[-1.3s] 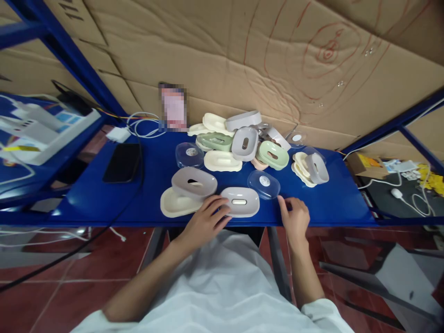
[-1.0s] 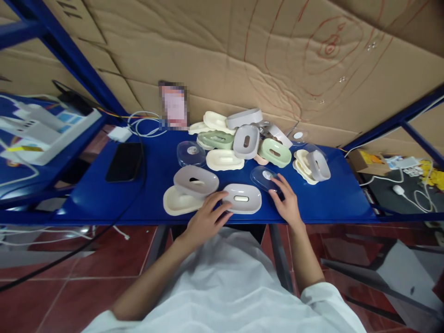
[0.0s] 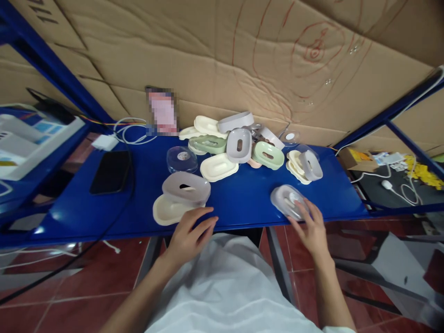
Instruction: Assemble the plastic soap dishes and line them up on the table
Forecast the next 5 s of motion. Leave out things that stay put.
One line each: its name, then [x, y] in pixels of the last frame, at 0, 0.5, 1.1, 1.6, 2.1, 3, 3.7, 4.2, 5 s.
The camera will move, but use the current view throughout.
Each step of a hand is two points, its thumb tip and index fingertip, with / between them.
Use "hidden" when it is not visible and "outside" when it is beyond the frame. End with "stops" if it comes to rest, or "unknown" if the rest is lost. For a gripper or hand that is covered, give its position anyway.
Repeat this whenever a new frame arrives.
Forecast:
gray slotted soap dish shell: [289, 203] [341, 189] stops
clear soap dish lid: [290, 200] [343, 187] [339, 187] stops
gray slotted soap dish shell: [186, 188] [191, 191] [224, 192] [223, 205] [227, 206] [228, 204] [229, 205] [227, 203] [228, 207]
cream soap dish tray: [171, 210] [192, 212] [218, 214] [224, 207] [227, 206] hidden hidden hidden hidden
clear soap dish lid: [182, 160] [182, 160] [182, 160] [182, 160] [184, 176] [228, 199] [229, 202] [228, 201] [229, 205]
left hand: [209, 223]/[218, 219] [188, 228]/[194, 219] [211, 228]/[215, 220] [218, 225]/[223, 208] [179, 195]/[191, 178] [223, 213]/[225, 199] [218, 218]/[227, 206] [218, 212]/[221, 193] [220, 217]/[222, 201]
right hand: [291, 217]/[295, 202] [313, 186]/[320, 175] [240, 205]/[237, 197] [231, 225]/[226, 216] [237, 222]/[230, 213] [235, 219]/[236, 195] [240, 216]/[237, 201] [243, 211]/[239, 196] [241, 218]/[239, 202]

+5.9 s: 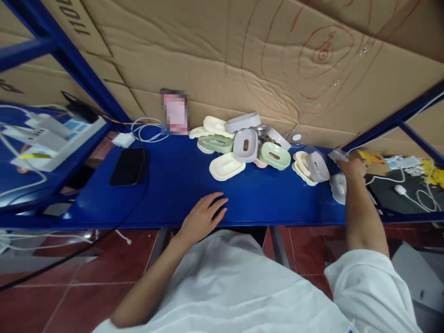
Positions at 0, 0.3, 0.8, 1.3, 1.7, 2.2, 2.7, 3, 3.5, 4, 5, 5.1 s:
gray slotted soap dish shell: [318, 166] [316, 166] [286, 184] [233, 195] [233, 199] [234, 198] [235, 200] [236, 201] [233, 202] [232, 200] [181, 174] [181, 174]
cream soap dish tray: [227, 166] [227, 166] [236, 200] [233, 196] [233, 199] [234, 198] [235, 200] hidden hidden hidden hidden hidden
clear soap dish lid: [297, 138] [297, 138] [297, 138] [297, 138] [297, 138] [297, 139] [297, 166] [237, 200] [233, 199] [233, 197] [182, 171] [182, 171]
green slotted soap dish shell: [275, 155] [275, 155] [275, 155] [275, 155] [275, 155] [275, 155] [275, 155] [275, 155] [275, 155] [275, 155] [227, 197] [225, 194]
cream soap dish tray: [302, 164] [302, 164] [302, 164] [302, 164] [302, 164] [302, 164] [302, 164] [302, 164] [302, 164] [302, 164] [292, 171] [279, 176]
left hand: [224, 210]/[228, 200] [225, 194]/[227, 175] [226, 217]/[226, 213] [223, 211]/[230, 201] [225, 213]/[230, 205] [226, 212]/[230, 204] [226, 213]/[228, 198] [226, 214]/[225, 190] [227, 215]/[226, 192] [225, 213]/[225, 192] [223, 210]/[229, 205] [221, 209]/[226, 204]
right hand: [336, 154]/[345, 157] [322, 160]/[330, 155] [291, 200]/[290, 190] [240, 214]/[231, 205] [287, 182]/[288, 169] [299, 144]/[299, 131] [294, 162]/[293, 157] [236, 214]/[230, 202] [229, 214]/[225, 196] [238, 214]/[236, 191] [284, 181]/[284, 174] [279, 193]/[274, 187]

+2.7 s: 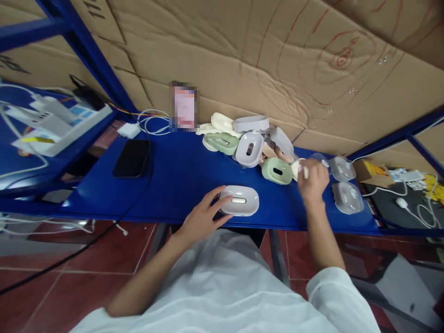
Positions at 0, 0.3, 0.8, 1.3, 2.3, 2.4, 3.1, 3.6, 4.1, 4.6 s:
gray slotted soap dish shell: [239, 201] [240, 202] [237, 202] [236, 200] [186, 170] stops
clear soap dish lid: [304, 171] [242, 201] [237, 200] [237, 197] [187, 167] stops
green slotted soap dish shell: [277, 171] [277, 171] [277, 171] [277, 171] [230, 197] [229, 194] [242, 203] [236, 200] stops
cream soap dish tray: [297, 169] [297, 169] [297, 169] [297, 169] [298, 176] [285, 180] [246, 216] [238, 202] [238, 203] [238, 199]
cream soap dish tray: [314, 185] [314, 185] [314, 185] [314, 185] [314, 185] [314, 185] [314, 185] [314, 185] [314, 185] [293, 184]
left hand: [229, 213]/[231, 198] [228, 214]/[229, 190] [229, 215]/[230, 192] [227, 213]/[228, 192] [226, 210]/[232, 205] [224, 209]/[229, 204] [242, 222]/[245, 206] [228, 216]/[233, 209] [227, 218]/[233, 210] [225, 212]/[229, 206]
right hand: [300, 167]/[299, 162] [239, 215]/[234, 202] [231, 215]/[229, 195] [241, 215]/[241, 192] [288, 185]/[288, 178] [282, 196]/[278, 190] [252, 220]/[248, 204] [246, 217]/[240, 206] [244, 221]/[235, 212] [291, 197]/[290, 190]

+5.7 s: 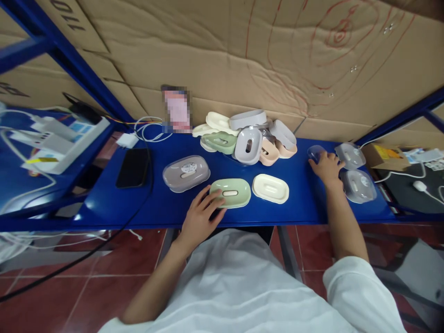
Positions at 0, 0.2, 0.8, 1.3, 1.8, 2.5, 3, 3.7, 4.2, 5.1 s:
green slotted soap dish shell: [230, 193] [231, 194] [228, 194] [229, 196] [230, 196] [206, 195] [189, 184] stops
clear soap dish lid: [317, 154] [313, 160] [230, 192] [230, 193] [231, 194] [207, 193] [189, 182] stops
gray slotted soap dish shell: [248, 145] [248, 145] [248, 145] [248, 145] [248, 145] [247, 144] [276, 172] [241, 197] [239, 199] [237, 200]
cream soap dish tray: [271, 189] [271, 189] [271, 189] [271, 189] [271, 189] [271, 189] [271, 189] [241, 215] [236, 205] [234, 205]
clear soap dish lid: hidden hidden hidden hidden hidden hidden [239, 157] [239, 157] [239, 157] [267, 183]
left hand: [223, 208]/[226, 202] [223, 209]/[224, 203] [220, 209]/[219, 190] [222, 210]/[218, 190] [222, 213]/[218, 190] [199, 212]/[192, 196] [242, 214]/[253, 198] [226, 212]/[233, 201] [227, 213]/[233, 206] [227, 213]/[229, 201]
right hand: [310, 159]/[321, 152] [306, 165]/[316, 157] [235, 211]/[226, 195] [235, 211]/[226, 197] [235, 212]/[226, 200] [246, 175]/[237, 160] [285, 195]/[280, 185] [252, 214]/[245, 203] [252, 170]/[248, 162] [273, 194]/[274, 178]

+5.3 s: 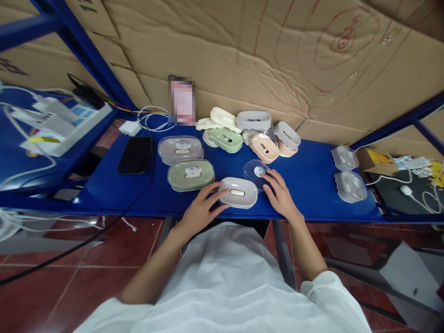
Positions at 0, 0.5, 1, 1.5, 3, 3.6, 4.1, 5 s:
gray slotted soap dish shell: [238, 192] [237, 191] [237, 192] [300, 170] [319, 157] stops
clear soap dish lid: [257, 173] [242, 183] [237, 190] [300, 167] [320, 155] stops
gray slotted soap dish shell: [287, 135] [287, 135] [287, 135] [287, 135] [234, 189] [234, 191] [235, 191] [239, 181]
cream soap dish tray: hidden hidden hidden hidden [258, 143] [258, 143] [258, 142] [245, 196]
peach slotted soap dish shell: [264, 148] [264, 148] [264, 148] [264, 148] [263, 175] [260, 174] [292, 168] [292, 168]
left hand: [226, 205]/[229, 191] [226, 203]/[226, 183] [226, 204]/[226, 188] [225, 201]/[229, 188] [227, 205]/[234, 196] [227, 206]/[233, 196] [227, 206]/[232, 198] [233, 196]/[237, 189]
right hand: [264, 188]/[261, 176] [255, 196]/[249, 181] [239, 207]/[231, 196] [298, 180]/[302, 167] [275, 191]/[271, 182] [268, 186]/[265, 178] [261, 158]/[263, 150] [265, 196]/[264, 185]

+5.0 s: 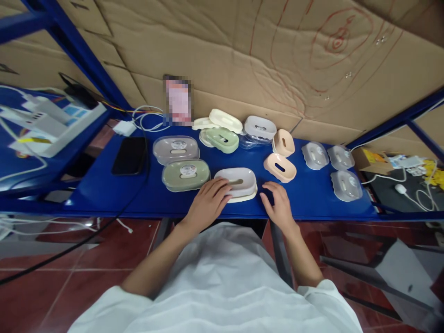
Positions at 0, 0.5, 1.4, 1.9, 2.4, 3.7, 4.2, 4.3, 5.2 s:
gray slotted soap dish shell: [235, 181] [238, 186] [234, 188] [234, 188] [234, 188] [233, 190] [303, 194] [317, 189] [318, 182]
cream soap dish tray: [241, 196] [238, 187] [233, 188] [234, 189] [234, 188] hidden hidden hidden hidden
clear soap dish lid: [254, 142] [254, 142] [250, 140] [251, 140] [254, 142] [233, 188] [303, 192] [318, 187] [320, 180]
peach slotted soap dish shell: [280, 167] [280, 167] [280, 167] [280, 167] [280, 167] [280, 167] [280, 167] [280, 167] [229, 188]
left hand: [229, 197]/[233, 189] [231, 203]/[238, 195] [226, 203]/[232, 196] [225, 203]/[232, 196] [226, 202]/[229, 188] [226, 203]/[223, 180] [226, 203]/[229, 191] [226, 203]/[230, 192] [225, 203]/[233, 195]
right hand: [261, 196]/[260, 185] [256, 194]/[251, 182] [259, 149]/[262, 133] [262, 145]/[257, 135] [254, 150]/[259, 136] [235, 207]/[232, 188] [297, 203]/[309, 190] [307, 195]/[323, 186] [259, 151]/[261, 139]

